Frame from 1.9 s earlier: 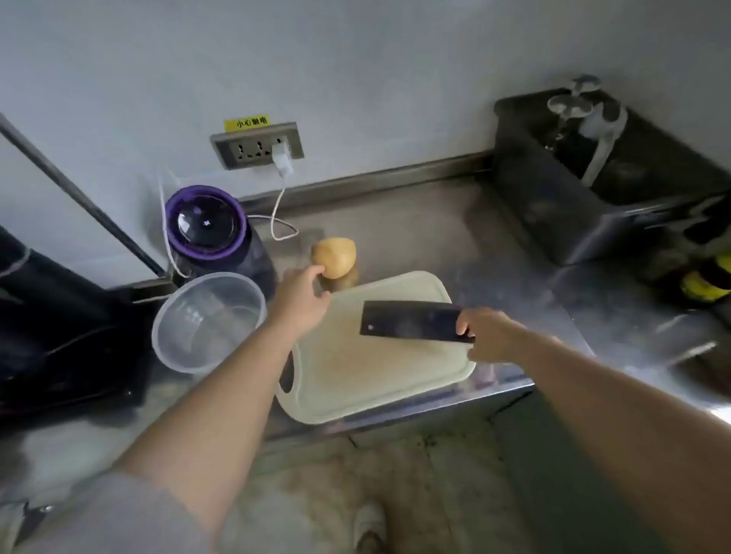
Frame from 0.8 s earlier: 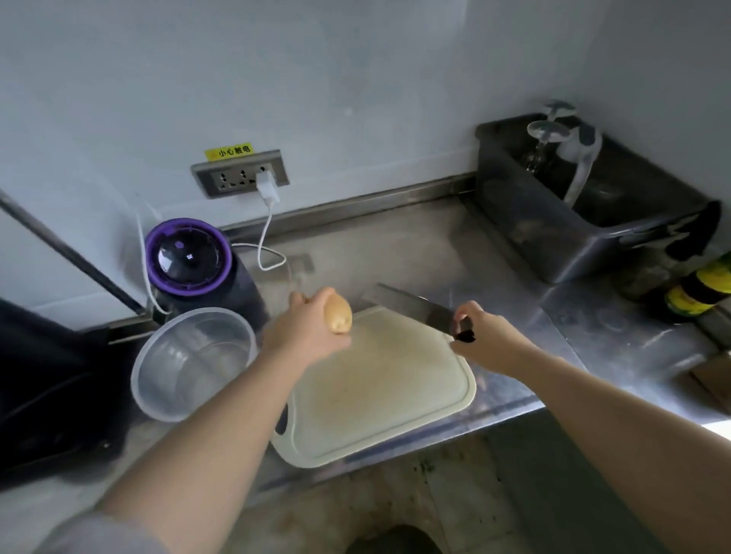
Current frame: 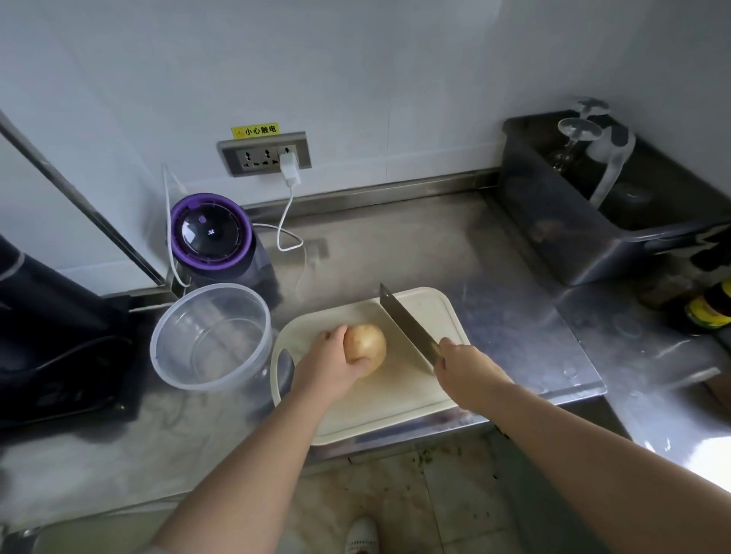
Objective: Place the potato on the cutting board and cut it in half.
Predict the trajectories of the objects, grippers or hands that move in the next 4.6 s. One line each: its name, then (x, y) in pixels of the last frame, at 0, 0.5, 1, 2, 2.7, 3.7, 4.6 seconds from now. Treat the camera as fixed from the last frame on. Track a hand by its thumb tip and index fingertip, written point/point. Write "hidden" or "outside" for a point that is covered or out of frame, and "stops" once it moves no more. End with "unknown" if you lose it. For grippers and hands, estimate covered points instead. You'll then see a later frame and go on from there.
kitchen cleaver: (416, 331) (387, 312) (371, 332) (365, 331) (364, 338) (376, 316) (358, 347)
peeled potato: (364, 346) (362, 351) (362, 355) (363, 351) (362, 348) (348, 352) (346, 354)
left hand: (368, 353)/(344, 317) (360, 337)/(349, 343) (355, 330)/(351, 351) (353, 335)/(348, 335) (358, 338)/(342, 328) (349, 352)/(332, 338) (340, 348)/(333, 348)
right hand: (440, 353)/(441, 355) (425, 334)/(414, 322) (408, 365)/(392, 335) (401, 369)/(386, 337) (394, 370)/(384, 350) (416, 348)/(405, 334) (394, 385)/(377, 345)

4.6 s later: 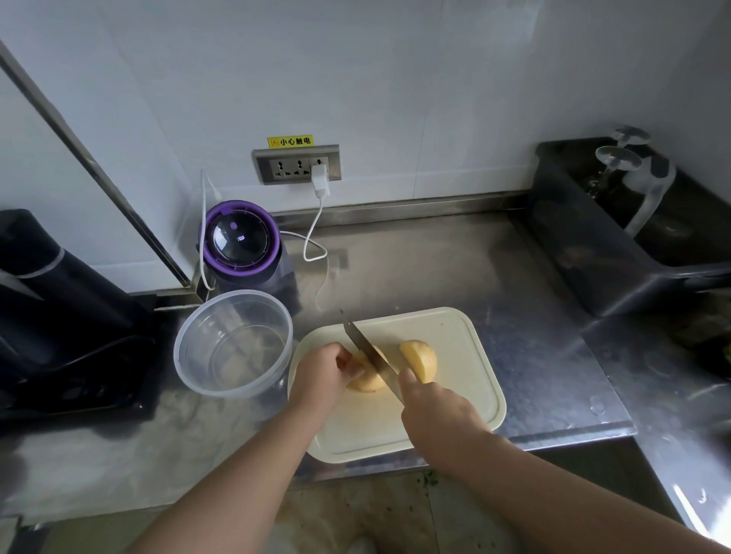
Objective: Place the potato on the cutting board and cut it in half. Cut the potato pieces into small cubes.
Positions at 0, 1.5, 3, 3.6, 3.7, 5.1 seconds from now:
kitchen cleaver: (380, 366) (449, 309) (425, 354) (433, 333) (445, 318) (489, 338)
peeled potato: (367, 371) hidden (341, 345) stops
left hand: (361, 364)/(354, 364) (374, 349)/(372, 312) (415, 357)/(406, 375) (418, 359)/(409, 345) (424, 365)/(406, 340) (415, 382)/(421, 365)
right hand: (415, 408)/(399, 365) (467, 338)/(471, 332) (468, 402)/(450, 360) (466, 372)/(457, 358) (479, 356)/(471, 347) (510, 370)/(512, 367)

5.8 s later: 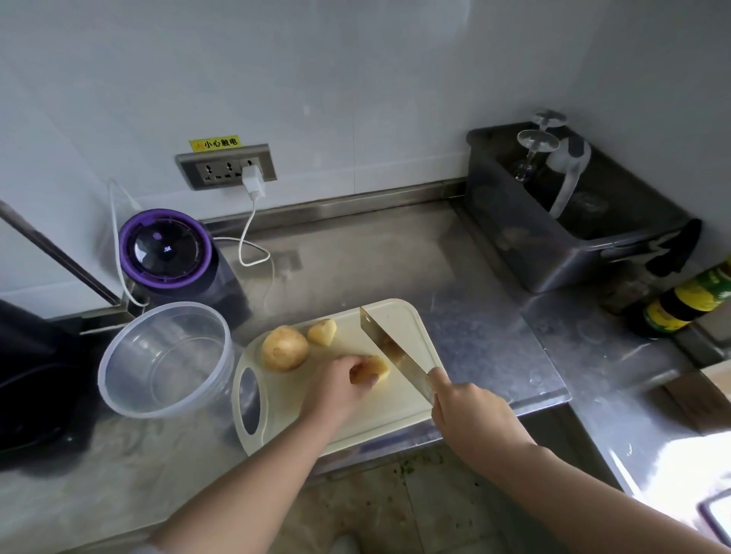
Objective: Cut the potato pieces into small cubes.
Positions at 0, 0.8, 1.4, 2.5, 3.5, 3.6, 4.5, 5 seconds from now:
kitchen cleaver: (402, 362) (395, 366) (395, 352) (390, 350) (381, 365) (385, 362) (381, 364) (389, 358)
right hand: (441, 399)/(429, 376) (435, 413)/(417, 378) (436, 392)/(422, 373) (421, 388)/(411, 375) (410, 411)/(400, 376) (411, 401)/(406, 378) (407, 408)/(397, 368) (409, 386)/(409, 376)

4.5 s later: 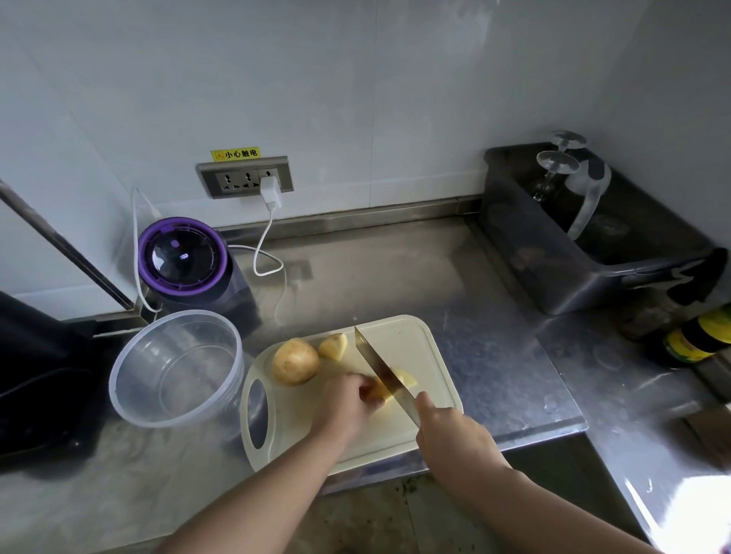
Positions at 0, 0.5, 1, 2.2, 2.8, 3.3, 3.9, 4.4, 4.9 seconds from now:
right hand: (418, 430)/(409, 387) (421, 407)/(421, 397) (421, 432)/(414, 387) (425, 410)/(425, 386) (425, 426)/(420, 380) (418, 428)/(411, 389) (424, 420)/(418, 381) (416, 432)/(409, 390) (427, 414)/(422, 382)

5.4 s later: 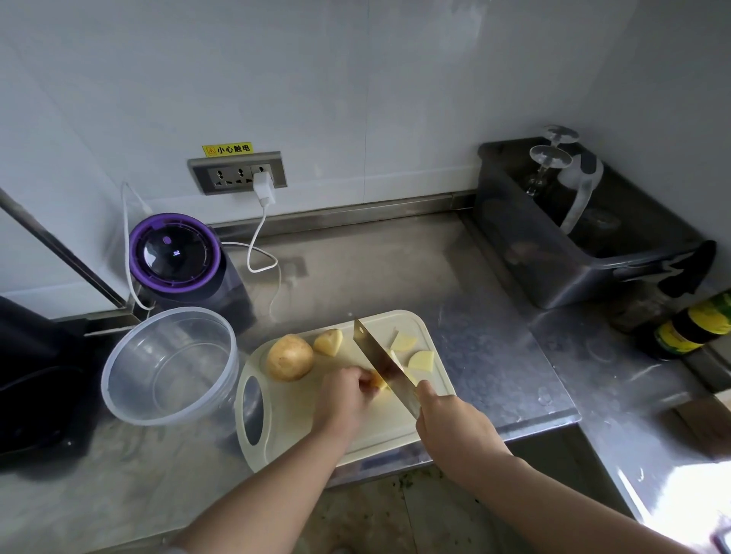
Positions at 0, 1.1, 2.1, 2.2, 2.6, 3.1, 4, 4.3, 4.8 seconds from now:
kitchen cleaver: (392, 372) (393, 369) (395, 361) (395, 362) (391, 369) (385, 371) (408, 351) (398, 351) (413, 361)
left hand: (379, 381)/(375, 372) (379, 377)/(376, 369) (377, 380)/(376, 374) (378, 380)/(376, 373) (377, 379)/(375, 375) (378, 380)/(378, 378) (368, 378)/(374, 367) (319, 320)/(327, 305) (389, 353)/(400, 346)
right hand: (420, 416)/(411, 374) (417, 408)/(413, 376) (422, 390)/(418, 382) (421, 396)/(418, 377) (411, 407)/(409, 375) (409, 413)/(404, 377) (425, 368)/(427, 374) (435, 369)/(433, 356) (446, 369)/(426, 352)

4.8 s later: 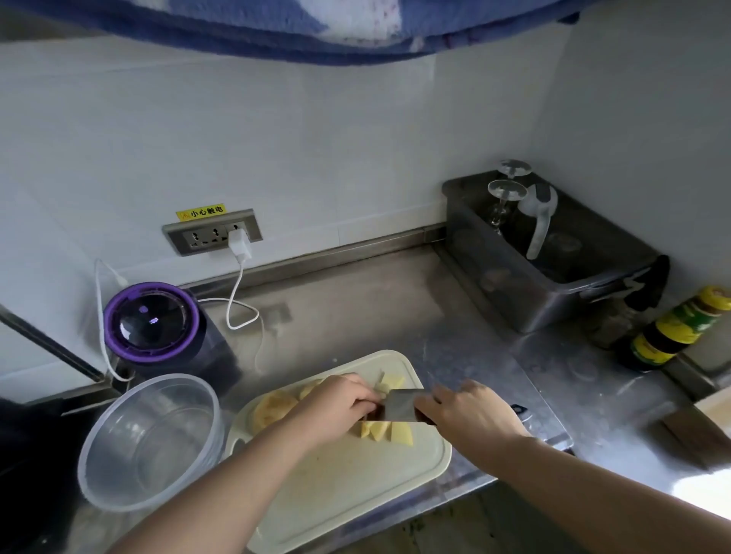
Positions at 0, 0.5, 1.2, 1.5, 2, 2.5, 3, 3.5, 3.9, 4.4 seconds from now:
kitchen cleaver: (400, 406) (420, 409) (434, 424) (404, 401) (394, 425) (372, 434) (368, 450) (367, 458) (393, 465) (411, 427)
potato wedge: hidden hidden (360, 431) (333, 464) (343, 453) (348, 447) (344, 449) (339, 452) (341, 450) (349, 446)
pile of potato slices: (387, 423) (387, 423) (387, 405) (370, 389) (377, 398) stops
left hand: (375, 399)/(386, 390) (347, 371)/(357, 366) (361, 425)/(361, 417) (338, 458)/(332, 453) (345, 452)/(333, 444) (349, 444)/(342, 446) (353, 441)/(347, 445) (347, 444)/(343, 441) (348, 444)/(342, 444) (350, 445)/(347, 431)
right hand: (433, 411)/(412, 395) (464, 408)/(455, 403) (478, 408)/(467, 404) (453, 386)/(449, 392) (433, 431)/(439, 438) (419, 452)/(409, 444) (420, 476)/(404, 459) (420, 498)/(398, 472) (444, 491)/(427, 472) (447, 430)/(446, 431)

